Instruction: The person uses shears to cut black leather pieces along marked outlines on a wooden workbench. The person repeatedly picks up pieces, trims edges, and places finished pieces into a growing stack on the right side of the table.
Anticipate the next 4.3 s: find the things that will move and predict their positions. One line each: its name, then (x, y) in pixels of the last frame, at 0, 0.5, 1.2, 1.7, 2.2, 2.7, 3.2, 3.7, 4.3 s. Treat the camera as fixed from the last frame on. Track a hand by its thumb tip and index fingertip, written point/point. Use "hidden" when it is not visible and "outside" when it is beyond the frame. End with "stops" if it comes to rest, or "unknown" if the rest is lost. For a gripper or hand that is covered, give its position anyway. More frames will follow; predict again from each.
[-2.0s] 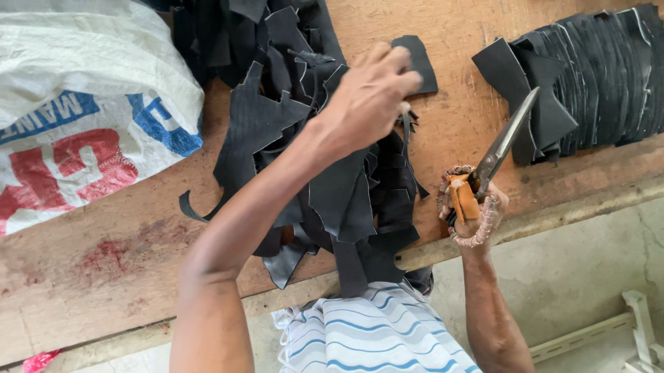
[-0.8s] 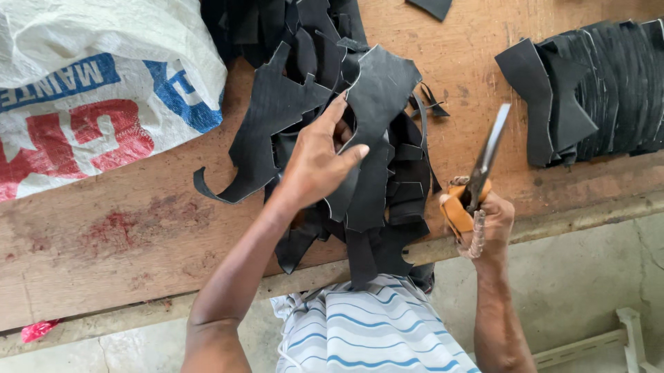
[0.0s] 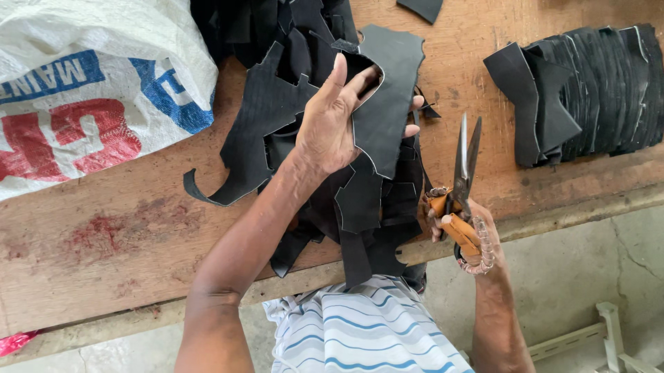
large shears with orange wrapped handles: (461, 195) (460, 194) (449, 176) (445, 170) (444, 162) (453, 158) (461, 156) (477, 145) (478, 170)
wide black leather piece with marked outline: (388, 98) (430, 71) (429, 59) (425, 58) (420, 71) (420, 79) (423, 82) (435, 92) (454, 72)
left hand: (334, 60)/(396, 65) (386, 127)/(400, 65) (352, 76)/(371, 69) (412, 55)/(420, 59) (434, 84)/(431, 93) (436, 91)/(437, 100) (442, 92)/(442, 110) (457, 113)/(448, 137) (476, 101)/(481, 104)
right hand: (446, 216)/(436, 209) (475, 214)/(435, 201) (460, 192)/(429, 191) (454, 191)/(425, 180) (430, 180)/(427, 172) (451, 166)/(437, 168) (452, 173)/(440, 170) (468, 153)/(455, 160) (457, 185)/(450, 174)

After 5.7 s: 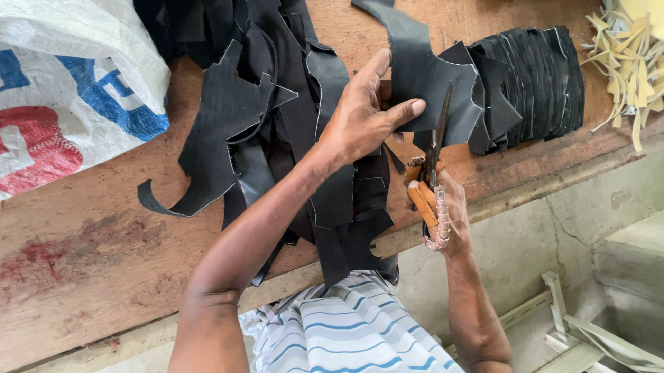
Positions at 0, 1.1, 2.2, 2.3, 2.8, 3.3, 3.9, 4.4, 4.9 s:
left hand: (422, 102)/(410, 72) (423, 105)/(415, 60) (423, 108)/(414, 51) (423, 110)/(414, 52) (421, 108)/(404, 46) (421, 107)/(405, 42) (419, 109)/(410, 46) (422, 109)/(411, 48) (420, 109)/(406, 50)
right hand: (413, 181)/(408, 172) (423, 188)/(415, 186) (417, 181)/(412, 179) (419, 179)/(414, 178) (428, 178)/(417, 176) (430, 179)/(418, 179) (430, 185)/(418, 185) (422, 177)/(418, 176) (428, 180)/(421, 179)

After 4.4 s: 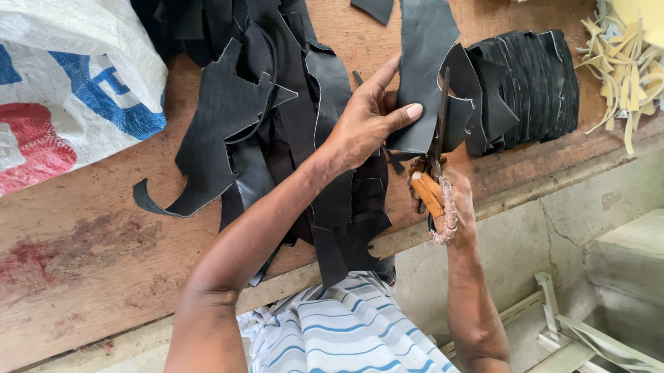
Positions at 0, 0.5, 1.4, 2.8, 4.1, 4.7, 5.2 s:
large shears with orange wrapped handles: (436, 157) (436, 159) (433, 172) (441, 150) (442, 154) stops
wide black leather piece with marked outline: (423, 73) (423, 75) (421, 86) (432, 78) (434, 80) (436, 80) (439, 87)
left hand: (420, 110)/(408, 50) (418, 111)/(403, 52) (418, 106)/(415, 57) (422, 105)/(418, 49) (422, 107)/(419, 53) (420, 110)/(421, 55) (429, 106)/(423, 102)
right hand: (419, 178)/(414, 178) (424, 181)/(417, 181) (429, 185)/(416, 188) (431, 173)/(421, 168) (431, 168)/(422, 169) (434, 172)/(426, 176) (428, 173)/(422, 171)

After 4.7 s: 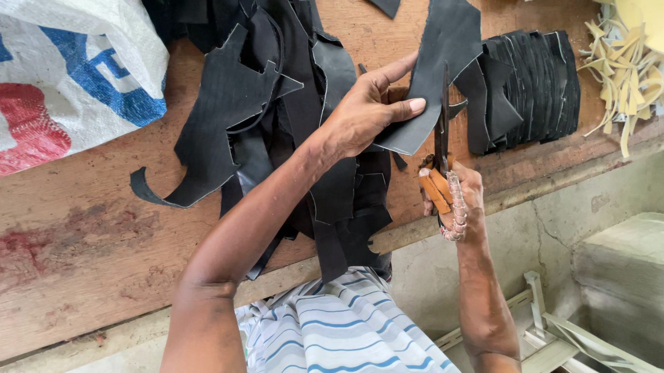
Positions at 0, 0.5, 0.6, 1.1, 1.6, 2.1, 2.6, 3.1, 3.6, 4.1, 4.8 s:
wide black leather piece with marked outline: (438, 76) (441, 82) (444, 83) (444, 82) (447, 81) (440, 87) (437, 91) (436, 92) (435, 91) (422, 100) (425, 102)
left hand: (421, 106)/(424, 49) (430, 101)/(425, 97) (431, 103)/(426, 98) (433, 102)/(427, 96) (433, 103)/(427, 95) (430, 103)/(429, 89) (432, 109)/(439, 97) (425, 111)/(437, 98) (425, 110)/(437, 102) (423, 104)/(428, 101) (428, 101)/(433, 103)
right hand: (433, 169)/(425, 173) (427, 170)/(421, 167) (443, 155)/(425, 159) (439, 154)/(426, 164) (435, 162)/(427, 165) (448, 160)/(424, 157) (442, 163)/(424, 161) (441, 167)/(422, 161) (440, 166)/(424, 169) (438, 171)/(420, 177) (425, 175)/(420, 175)

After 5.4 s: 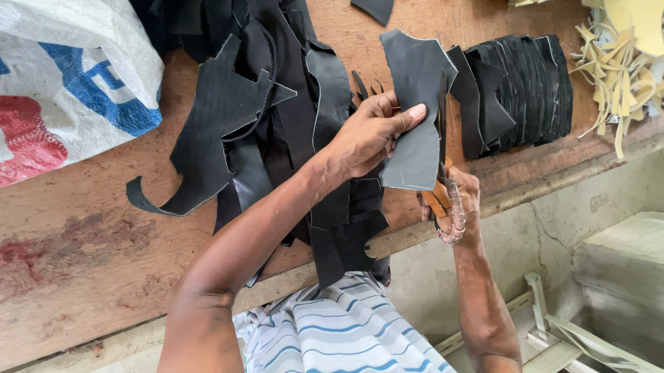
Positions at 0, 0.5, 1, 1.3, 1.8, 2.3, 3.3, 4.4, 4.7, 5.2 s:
large shears with orange wrapped handles: (442, 160) (439, 156) (440, 152) (440, 152) (438, 153) (433, 161) (434, 155) (447, 205) (440, 209) (424, 182)
wide black leather piece with marked outline: (418, 107) (419, 119) (417, 123) (414, 124) (411, 126) (409, 134) (409, 139) (455, 97) (445, 101) (438, 104)
left hand: (422, 108)/(426, 112) (418, 98)/(426, 93) (418, 101)/(423, 106) (418, 100)/(423, 106) (416, 103)/(421, 108) (413, 96)/(419, 97) (413, 102)/(422, 104) (430, 120)/(436, 141) (396, 117)/(417, 102) (383, 143)/(433, 108)
right hand: (426, 176)/(420, 180) (420, 185)/(417, 176) (426, 169)/(428, 171) (426, 173)/(425, 177) (422, 176)/(417, 174) (422, 180)/(421, 185) (415, 176)/(415, 164) (438, 216)/(422, 204) (426, 217)/(416, 210) (415, 190)/(399, 183)

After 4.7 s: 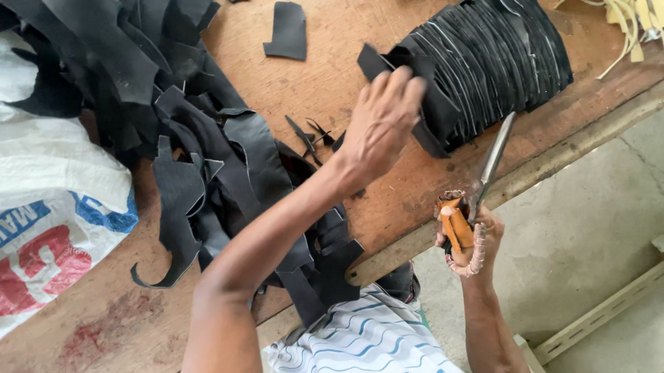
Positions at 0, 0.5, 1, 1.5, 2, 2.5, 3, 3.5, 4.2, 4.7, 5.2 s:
large shears with orange wrapped handles: (476, 195) (447, 172) (465, 162) (486, 149) (458, 153) (442, 201) (414, 184) (414, 181) (428, 177) (440, 180) (435, 162)
wide black leather piece with marked outline: (410, 98) (401, 106) (431, 80) (420, 92) stops
long curved black leather strip: (265, 176) (265, 176) (265, 176) (265, 176) (259, 186) (246, 171) (300, 180) (301, 183) (270, 213) (265, 133) (301, 99)
thin curved black leather scrap: hidden hidden (385, 117) (371, 120) (331, 150) stops
left hand: (398, 115)/(413, 93) (393, 144)/(430, 95) (470, 105)/(525, 52) (376, 157)/(384, 122) (314, 166)/(279, 152) (321, 149)/(320, 122) (358, 144)/(363, 134) (359, 144)/(365, 138) (358, 166)/(358, 154) (314, 117)/(309, 101) (359, 96)/(363, 80)
right hand: (462, 208)/(450, 203) (439, 184)/(421, 179) (471, 171)/(439, 167) (499, 153)/(461, 147) (438, 164)/(443, 163) (430, 232)/(427, 218) (405, 212)/(403, 195) (406, 207)/(408, 202) (419, 195)/(415, 189) (429, 196)/(423, 189) (431, 177)/(419, 170)

